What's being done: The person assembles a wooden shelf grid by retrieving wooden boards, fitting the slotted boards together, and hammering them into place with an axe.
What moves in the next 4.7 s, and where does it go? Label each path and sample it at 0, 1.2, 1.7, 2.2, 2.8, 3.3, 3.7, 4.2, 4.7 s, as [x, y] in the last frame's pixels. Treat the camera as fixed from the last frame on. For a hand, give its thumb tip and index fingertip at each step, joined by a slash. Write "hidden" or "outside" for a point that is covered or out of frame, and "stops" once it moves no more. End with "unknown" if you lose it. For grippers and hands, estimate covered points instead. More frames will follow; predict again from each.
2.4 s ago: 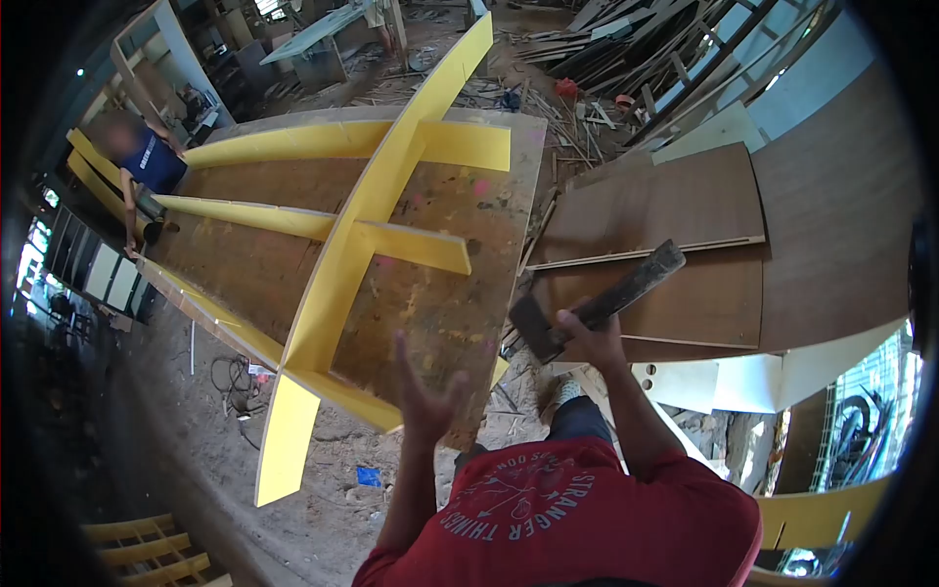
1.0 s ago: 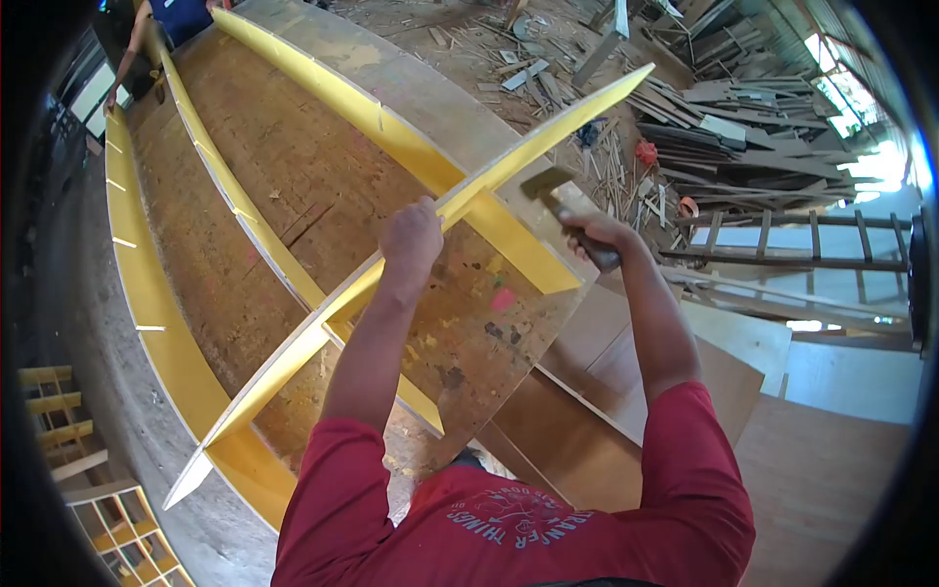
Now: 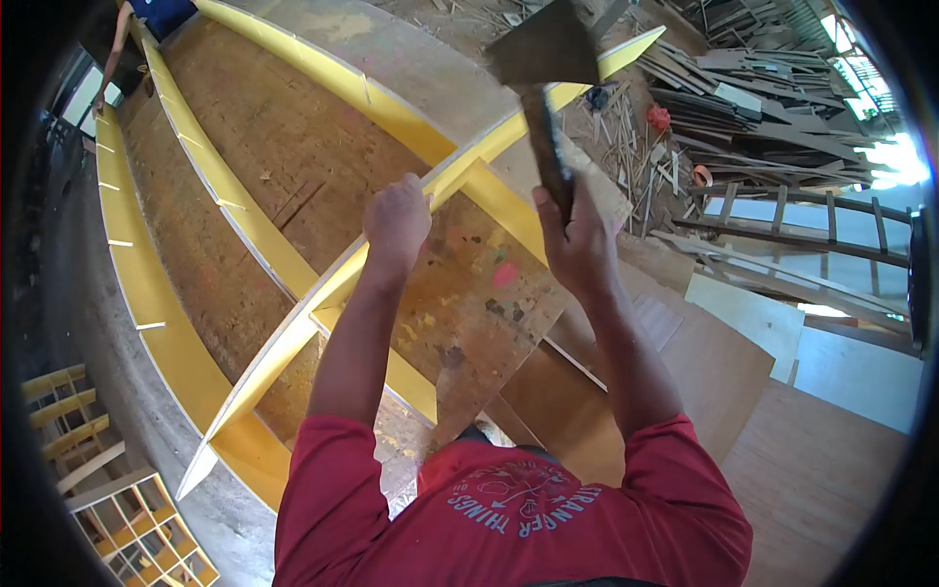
axe with dark handle: [540, 117] [524, 185] [513, 296] [554, 334] [581, 201] [541, 235] [552, 230] stops
yellow interlocked board grid: [308, 311] [315, 302] [314, 306] [313, 308] [311, 312] [273, 356] [271, 358] [289, 329] [300, 317]
left hand: [430, 200]/[409, 197] [432, 204]/[418, 200] [434, 214]/[421, 190] [396, 372]/[335, 348] [391, 376]/[339, 352] [346, 419]/[300, 394] [348, 416]/[308, 393] [246, 495]/[238, 501] [253, 493]/[243, 491]
right hand: [538, 198]/[553, 184] [526, 249]/[541, 250] [501, 344]/[508, 351] [528, 368]/[539, 367] [566, 259]/[580, 247] [531, 301]/[545, 288] [534, 300]/[544, 286] [539, 295]/[550, 285] [544, 294]/[561, 283]

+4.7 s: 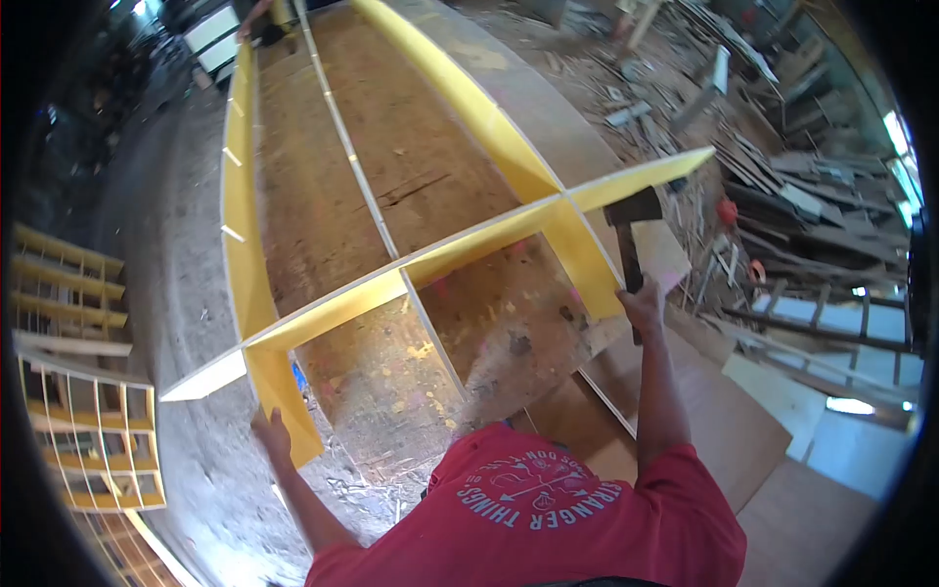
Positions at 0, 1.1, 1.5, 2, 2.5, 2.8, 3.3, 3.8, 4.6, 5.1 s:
axe with dark handle: [628, 252] [605, 371] [552, 364] [552, 352] stops
yellow interlocked board grid: [401, 267] [400, 258] [401, 256] [402, 267] [416, 262] [417, 260] [427, 285] stops
left hand: [278, 408]/[265, 405] [278, 401]/[275, 403] [281, 404]/[275, 406] [293, 430]/[286, 418] [303, 431]/[297, 424] [306, 428]/[295, 424] [460, 364]/[457, 350] [645, 460]/[650, 454] outside outside
right hand: [619, 291]/[633, 287] [589, 386]/[593, 396] [530, 387]/[540, 390] [612, 295]/[624, 284] [620, 285]/[627, 275] [620, 288]/[631, 275] [632, 374]/[646, 365] [600, 543]/[599, 544] outside outside

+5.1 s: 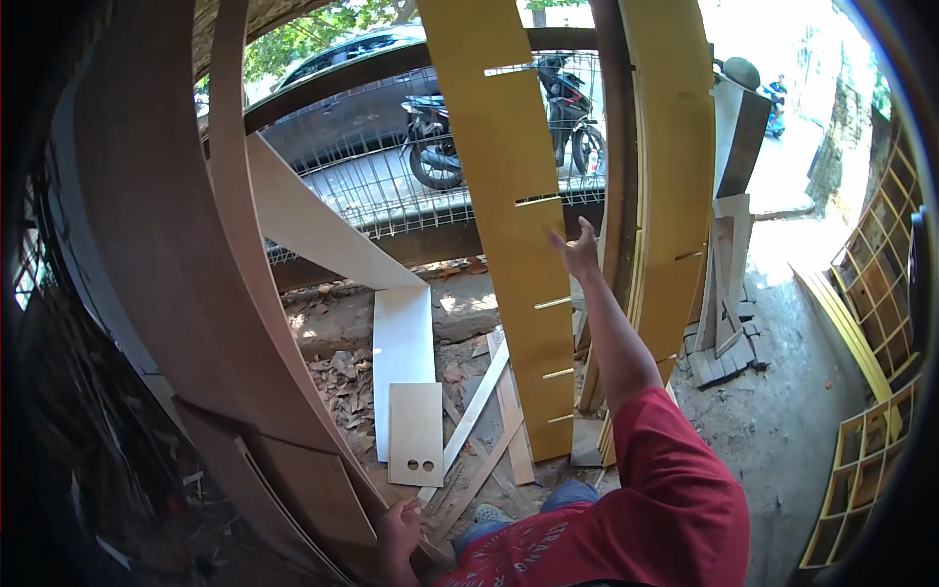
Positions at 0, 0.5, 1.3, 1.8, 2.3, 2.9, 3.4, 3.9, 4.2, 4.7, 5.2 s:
long yellow slotted board: [514, 191] [512, 180] [420, 311] outside outside [327, 528] [397, 469] [206, 490] [171, 523] outside hidden
left hand: [418, 511]/[412, 502] [520, 521]/[505, 516] [642, 406]/[563, 407] outside unknown
right hand: [551, 233]/[579, 225] [552, 233]/[545, 242] [594, 457]/[580, 418] [494, 552]/[471, 540] outside [623, 520]/[478, 421] [369, 446]/[368, 379] [314, 495]/[302, 446] [289, 522]/[278, 477] [248, 550]/[238, 512] [238, 485]/[201, 476]

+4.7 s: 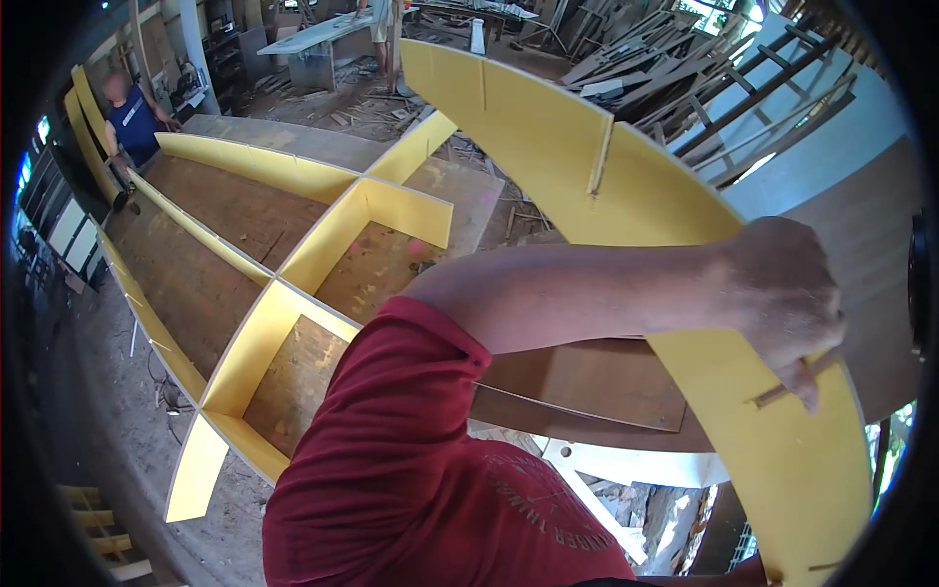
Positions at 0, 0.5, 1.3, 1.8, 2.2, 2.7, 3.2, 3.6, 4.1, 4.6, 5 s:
long yellow slotted board: [668, 227] [607, 232] [605, 254] [537, 203] [451, 150] [411, 126] [406, 137] [395, 123] [348, 96] [386, 61] [409, 60]
left hand: [797, 408]/[789, 325] [580, 237]/[557, 182] [492, 206]/[479, 174] [611, 271]/[608, 240] [520, 195]/[511, 175] [494, 163]/[481, 144] [389, 167]/[376, 151] [415, 260]/[401, 250] [427, 196]/[406, 195] [423, 169]/[395, 151] [421, 169]/[399, 149]
right hand: [731, 449]/[748, 440] [794, 507]/[803, 464] [727, 356]/[755, 362] [617, 262]/[636, 264] [523, 192]/[536, 190] [588, 197]/[589, 178] [584, 197]/[593, 194] [481, 159]/[489, 154] [451, 110]/[455, 103] [475, 65]/[479, 62] [492, 65]/[494, 62]

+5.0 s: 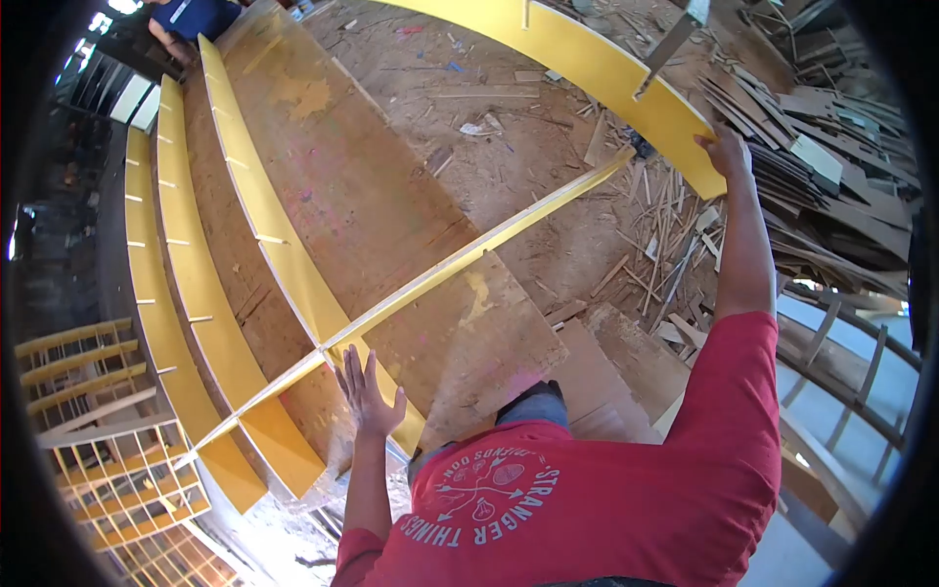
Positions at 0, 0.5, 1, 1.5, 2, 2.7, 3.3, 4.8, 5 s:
long yellow slotted board: [536, 32] [491, 68] [488, 89] [412, 134] [407, 128] [396, 134] [375, 142] [378, 148] [375, 150]
left hand: [397, 391]/[371, 351] [420, 301]/[403, 276] [401, 297]/[386, 287] [388, 306]/[367, 307] [383, 303]/[357, 316] [360, 314]/[334, 326] [367, 313]/[347, 315] [384, 311]/[369, 304] [383, 317]/[366, 300]
right hand: [698, 138]/[707, 128] [657, 203]/[665, 192] [629, 228]/[633, 219] [546, 298]/[551, 286] [549, 288]/[552, 277] [539, 297]/[545, 282] [516, 314]/[521, 302] [511, 318]/[515, 303] [514, 314]/[520, 296]

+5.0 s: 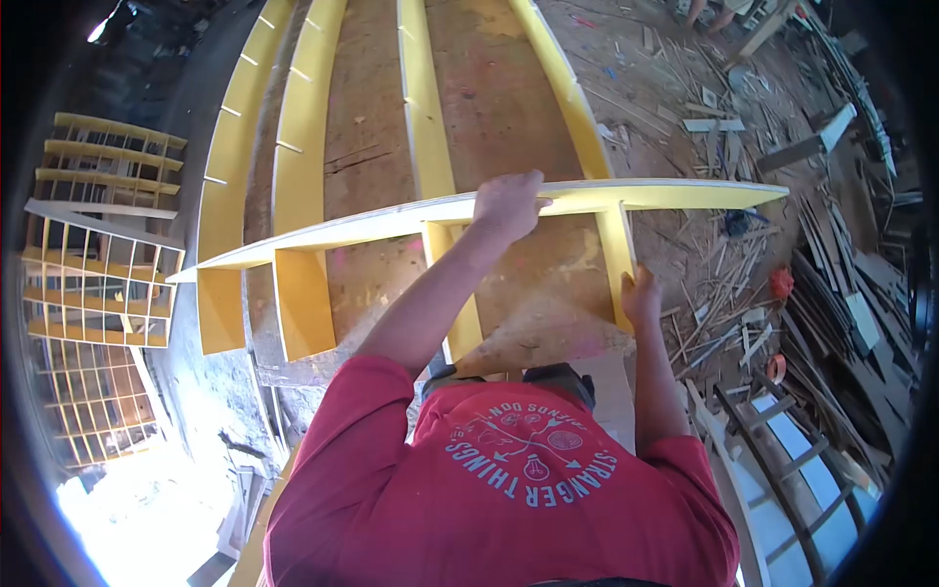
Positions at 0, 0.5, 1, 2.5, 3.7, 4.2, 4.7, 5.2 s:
axe with dark handle: hidden [375, 364] [371, 364] [689, 252] [704, 195] [678, 187] [710, 204] [593, 287]
yellow interlocked board grid: [396, 223] [362, 228] [323, 236] [451, 193] [451, 193] [441, 196] stops
left hand: [550, 204]/[538, 183] [355, 238]/[342, 219] [356, 236]/[343, 216] [594, 191]/[568, 183] [586, 191]/[565, 187] stops
right hand: [625, 276]/[635, 264] [453, 397]/[463, 396] [367, 351]/[387, 350] [667, 255]/[664, 258] [693, 244]/[706, 227] [674, 236]/[682, 221] [690, 244]/[697, 236] [593, 326]/[603, 308]

